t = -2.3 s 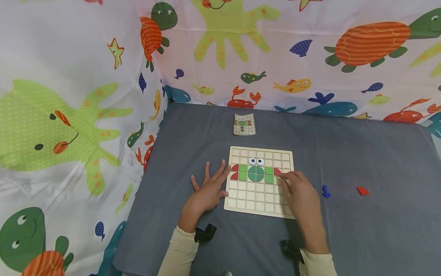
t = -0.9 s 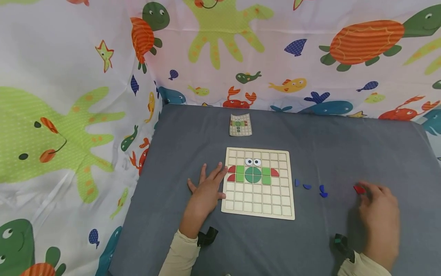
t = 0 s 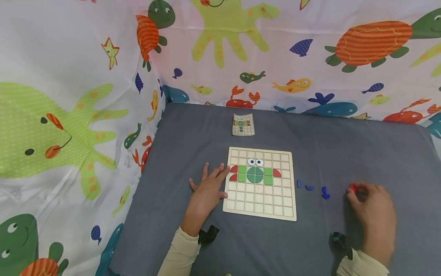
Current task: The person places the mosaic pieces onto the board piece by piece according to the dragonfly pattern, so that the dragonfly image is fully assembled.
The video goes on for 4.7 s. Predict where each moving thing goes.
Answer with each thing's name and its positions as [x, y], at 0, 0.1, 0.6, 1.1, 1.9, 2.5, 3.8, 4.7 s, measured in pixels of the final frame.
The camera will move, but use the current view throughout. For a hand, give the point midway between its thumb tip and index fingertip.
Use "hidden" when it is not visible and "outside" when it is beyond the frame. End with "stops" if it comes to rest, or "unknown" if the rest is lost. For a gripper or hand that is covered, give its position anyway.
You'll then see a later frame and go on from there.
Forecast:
red quarter-circle mosaic piece: [353, 189] [350, 187] [321, 177] [290, 179] [278, 182] stops
right hand: [351, 188] [348, 187] [320, 178] [290, 180] [279, 183] [277, 183] [315, 184] [328, 189]

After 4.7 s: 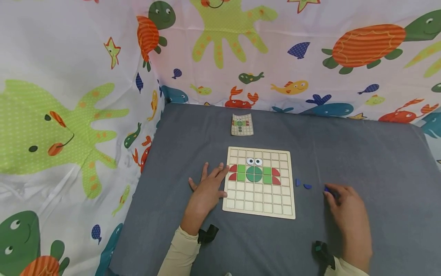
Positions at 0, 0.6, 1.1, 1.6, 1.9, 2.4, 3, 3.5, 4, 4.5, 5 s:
blue semicircle mosaic piece: [327, 189] [330, 190] [305, 179] [273, 180] [259, 184] [252, 187] stops
blue semicircle mosaic piece: [328, 196] [328, 196] [328, 196] [328, 196] [328, 196] [328, 196] [328, 196] [328, 196] [328, 196] [333, 196] [338, 196]
right hand: [326, 188] [328, 190] [306, 179] [274, 181] [259, 185] [251, 189] [250, 189] [251, 189] [272, 185] [315, 184] [332, 192]

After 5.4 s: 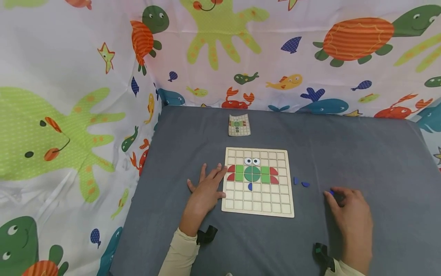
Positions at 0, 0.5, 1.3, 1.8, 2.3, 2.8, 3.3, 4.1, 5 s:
blue semicircle mosaic piece: [332, 192] [331, 192] [294, 183] [265, 183] [257, 187] [256, 187] stops
right hand: [328, 191] [328, 190] [294, 182] [265, 185] [255, 187] [255, 188] [253, 188] [271, 183] [305, 183]

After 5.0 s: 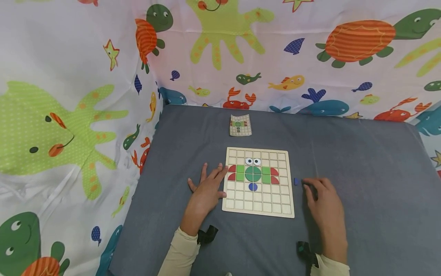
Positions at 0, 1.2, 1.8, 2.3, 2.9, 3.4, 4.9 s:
blue semicircle mosaic piece: hidden [308, 187] [306, 189] [285, 186] [251, 195] stops
right hand: [305, 183] [307, 186] [306, 189] [285, 187] [252, 196] [252, 196] [274, 187]

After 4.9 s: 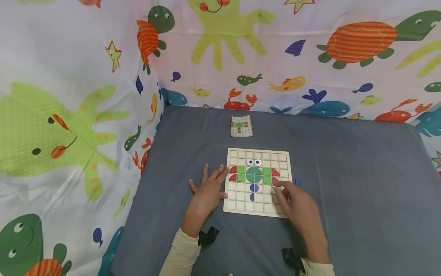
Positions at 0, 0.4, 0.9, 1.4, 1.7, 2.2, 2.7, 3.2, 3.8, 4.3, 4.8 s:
blue semicircle mosaic piece: [298, 182] [298, 182] [298, 181] [297, 181] [298, 179] [292, 179] [273, 186] [261, 195] [260, 197] stops
right hand: [276, 188] [298, 184] [298, 182] [297, 180] [297, 180] [292, 180] [274, 186] [262, 196] stops

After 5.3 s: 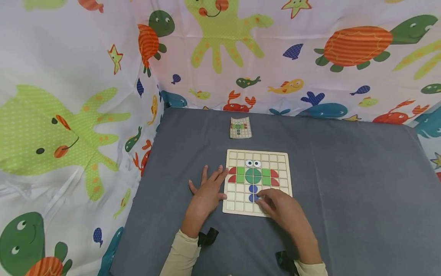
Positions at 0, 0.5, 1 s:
right hand: [259, 199] [259, 199] [267, 192]

